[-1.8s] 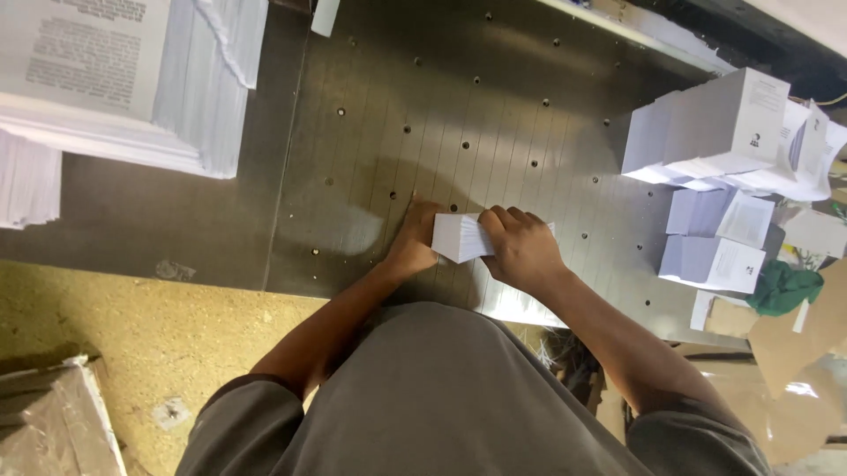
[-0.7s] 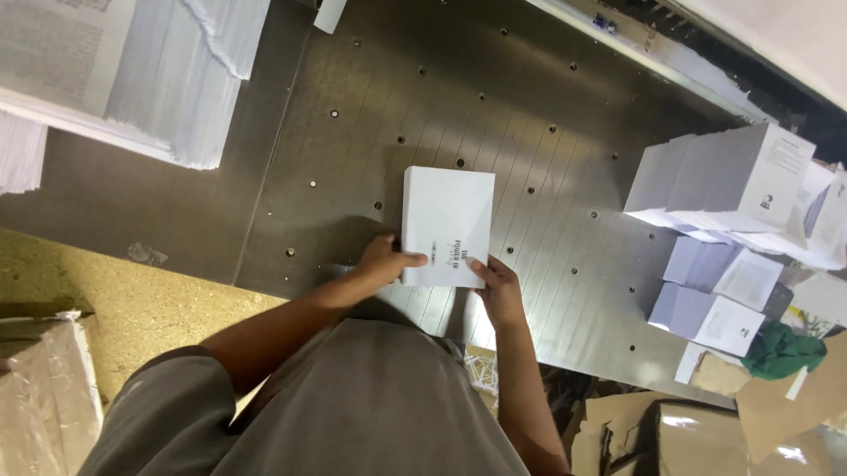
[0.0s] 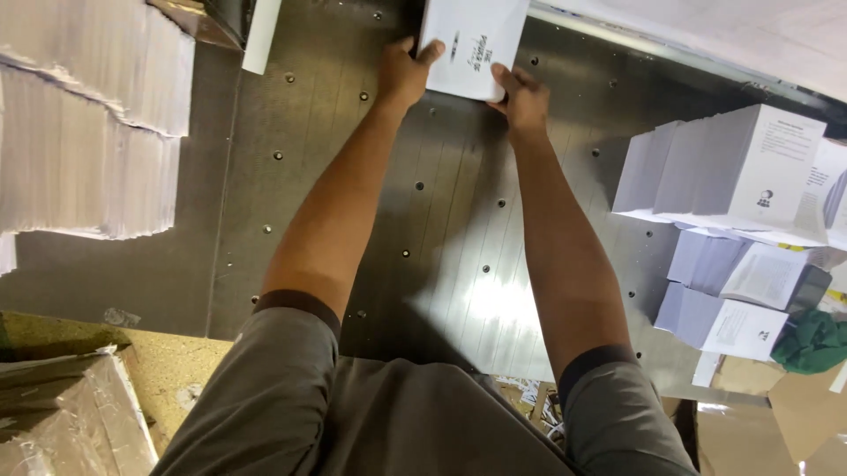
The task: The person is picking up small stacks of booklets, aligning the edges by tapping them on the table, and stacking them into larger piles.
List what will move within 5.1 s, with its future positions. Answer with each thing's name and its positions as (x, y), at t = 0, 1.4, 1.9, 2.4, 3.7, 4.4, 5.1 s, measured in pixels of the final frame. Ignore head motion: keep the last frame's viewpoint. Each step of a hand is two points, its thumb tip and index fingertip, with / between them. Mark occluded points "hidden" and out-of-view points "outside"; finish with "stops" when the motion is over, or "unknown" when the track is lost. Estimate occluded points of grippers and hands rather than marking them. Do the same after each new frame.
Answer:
small stack of white booklets with text page: (472, 44) (458, 43) (448, 13) (450, 7) (453, 17) stops
left hand: (443, 39)/(411, 39) (424, 71)/(420, 82) (418, 33)/(418, 55) (423, 65)/(407, 34) (407, 126)/(392, 83) (283, 323)/(300, 344) (290, 322)/(305, 339)
right hand: (494, 66)/(495, 67) (488, 80)/(487, 92) (489, 46)/(497, 59) (466, 91)/(494, 76) (463, 139)/(482, 116) (665, 363)/(638, 378) (664, 366)/(643, 375)

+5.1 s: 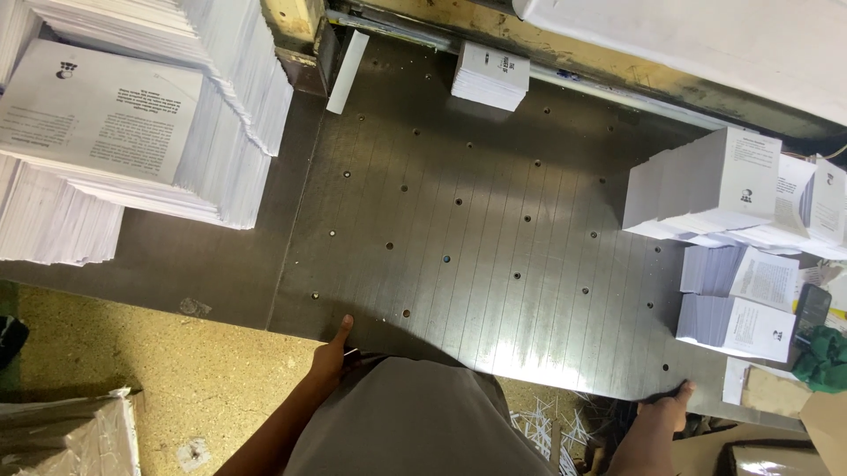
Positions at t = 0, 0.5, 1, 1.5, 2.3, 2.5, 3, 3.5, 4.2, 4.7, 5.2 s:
small stack of white booklets with text page: (491, 75) (491, 75) (491, 75) (491, 75) (491, 78) (459, 82) (322, 272) (304, 325) (414, 303) (414, 285) (417, 281)
left hand: (350, 316)/(356, 342) (353, 313)/(349, 340) (354, 311)/(349, 336) (327, 290)/(317, 312) (323, 280)/(319, 302) (323, 280)/(318, 303) (331, 338)/(316, 366) (325, 340)/(296, 331) (393, 292)/(400, 275) (404, 291)/(394, 233) (386, 293)/(382, 227)
right hand: (693, 379)/(675, 393) (691, 380)/(673, 396) (693, 380)/(674, 396) (484, 218)/(483, 204) (513, 85)/(530, 84) (474, 95)/(501, 76) (362, 267)/(354, 228) (371, 294)/(375, 318) (444, 274)/(434, 267) (428, 293)/(447, 246) (440, 297)/(460, 237)

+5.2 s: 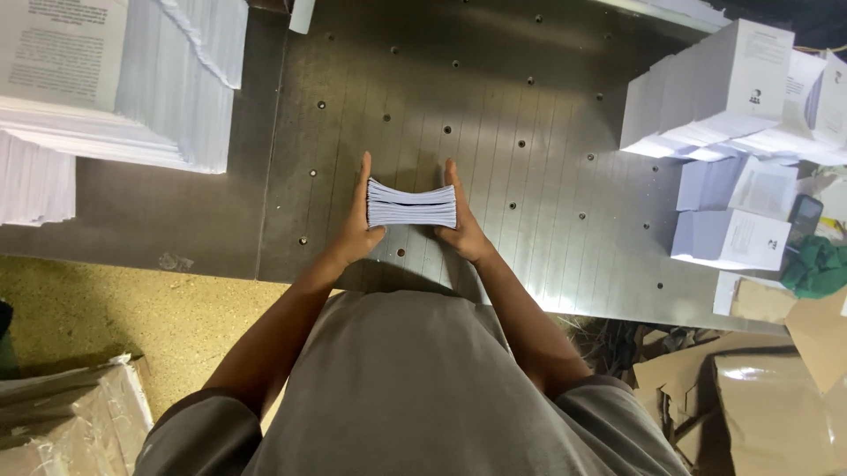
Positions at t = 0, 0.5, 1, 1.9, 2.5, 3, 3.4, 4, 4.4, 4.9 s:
small stack of white booklets with text page: (412, 206) (411, 204) (410, 220) (665, 233) (737, 259) (803, 183) (786, 186) (813, 189) (798, 182) (798, 182)
left hand: (379, 228)/(368, 155) (393, 212)/(385, 189) (386, 226)/(383, 201) (636, 216)/(602, 151) (708, 257)/(675, 236) (792, 178)/(760, 169) (776, 177)/(747, 179) (826, 152)/(720, 171) (693, 147)/(654, 166) (475, 84)/(461, 34)
right hand: (436, 230)/(453, 162) (423, 219)/(436, 191) (432, 227)/(439, 204) (659, 243)/(657, 235) (782, 269)/(768, 261) (829, 190)/(818, 193) (809, 188)/(795, 190) outside/(810, 153) outside (539, 72)/(538, 75)

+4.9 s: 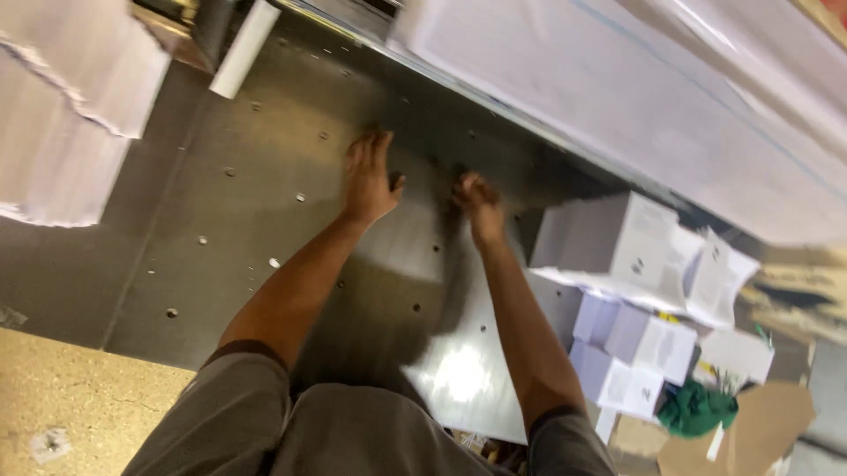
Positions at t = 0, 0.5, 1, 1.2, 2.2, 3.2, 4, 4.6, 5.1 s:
small stack of white booklets with logo page: hidden (428, 63) (435, 116) (400, 247) (502, 368) (661, 413) (678, 406) (655, 396) (655, 396)
left hand: (401, 178)/(391, 132) (412, 91)/(401, 29) (372, 140)/(391, 133) (358, 193)/(391, 231) (466, 359)/(486, 319) (629, 404)/(606, 387) (680, 395)/(605, 359) (488, 308)/(491, 304) (398, 431)/(392, 435)
right hand: (467, 178)/(468, 178) (455, 78)/(466, 69) (438, 144)/(472, 144) (428, 286)/(440, 272) (496, 386)/(533, 358) (680, 424)/(673, 412) (752, 418)/(685, 385) (647, 430)/(622, 415) (410, 360)/(406, 356)

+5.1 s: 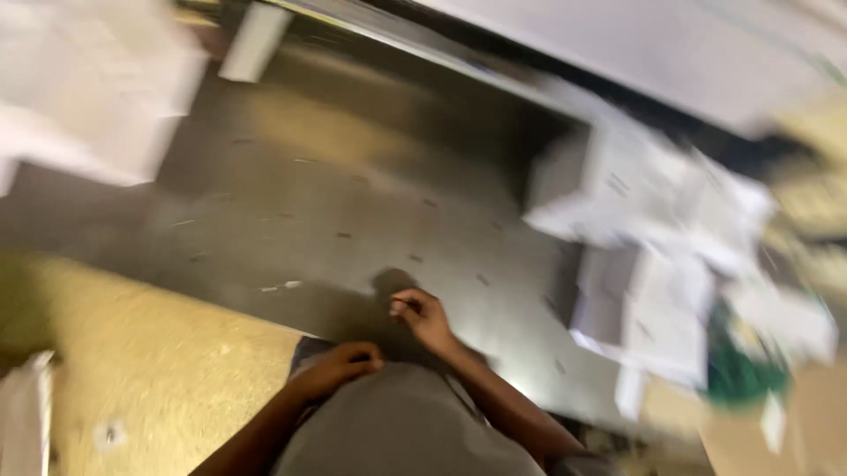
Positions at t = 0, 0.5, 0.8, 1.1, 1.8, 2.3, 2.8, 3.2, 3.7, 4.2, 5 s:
stack of folded white printed sheets: hidden outside outside outside outside outside outside outside (314, 199) (360, 236) (314, 236)
left hand: (382, 367)/(377, 372) (201, 337)/(201, 342) (67, 210)/(67, 196) (41, 138)/outside (15, 140)/outside (35, 133)/outside outside outside (222, 199)/(216, 195) (113, 195)/(119, 176) outside
right hand: (397, 304)/(394, 302) (117, 165)/(123, 161) outside (1, 95)/outside outside outside outside (100, 18)/(82, 71) (355, 235)/(355, 228) (369, 260)/(382, 254) (217, 216)/(221, 205)

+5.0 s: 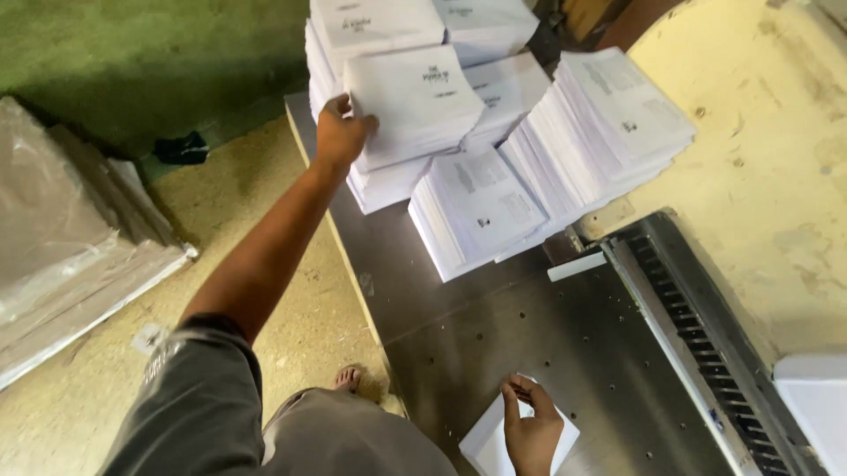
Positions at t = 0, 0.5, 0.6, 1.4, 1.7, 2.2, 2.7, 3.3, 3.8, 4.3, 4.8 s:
stack of folded white sheets with title page: (413, 95) (413, 101) (413, 96) (418, 99) (430, 94) (419, 70) (421, 76) (424, 79) stops
left hand: (371, 119)/(343, 97) (376, 132)/(347, 109) (376, 131)/(346, 107) (342, 135)/(317, 72) (327, 104)/(326, 54) (334, 92)/(351, 70) (337, 88)/(357, 51) (350, 82)/(362, 85) (359, 74)/(362, 77) (357, 69)/(369, 79) (359, 75)/(369, 88)
right hand: (509, 386)/(514, 378) (444, 239)/(459, 226) (421, 202)/(441, 189) (346, 93)/(387, 110) (377, 95)/(402, 101) (397, 80)/(399, 117) (414, 87)/(409, 125) stops

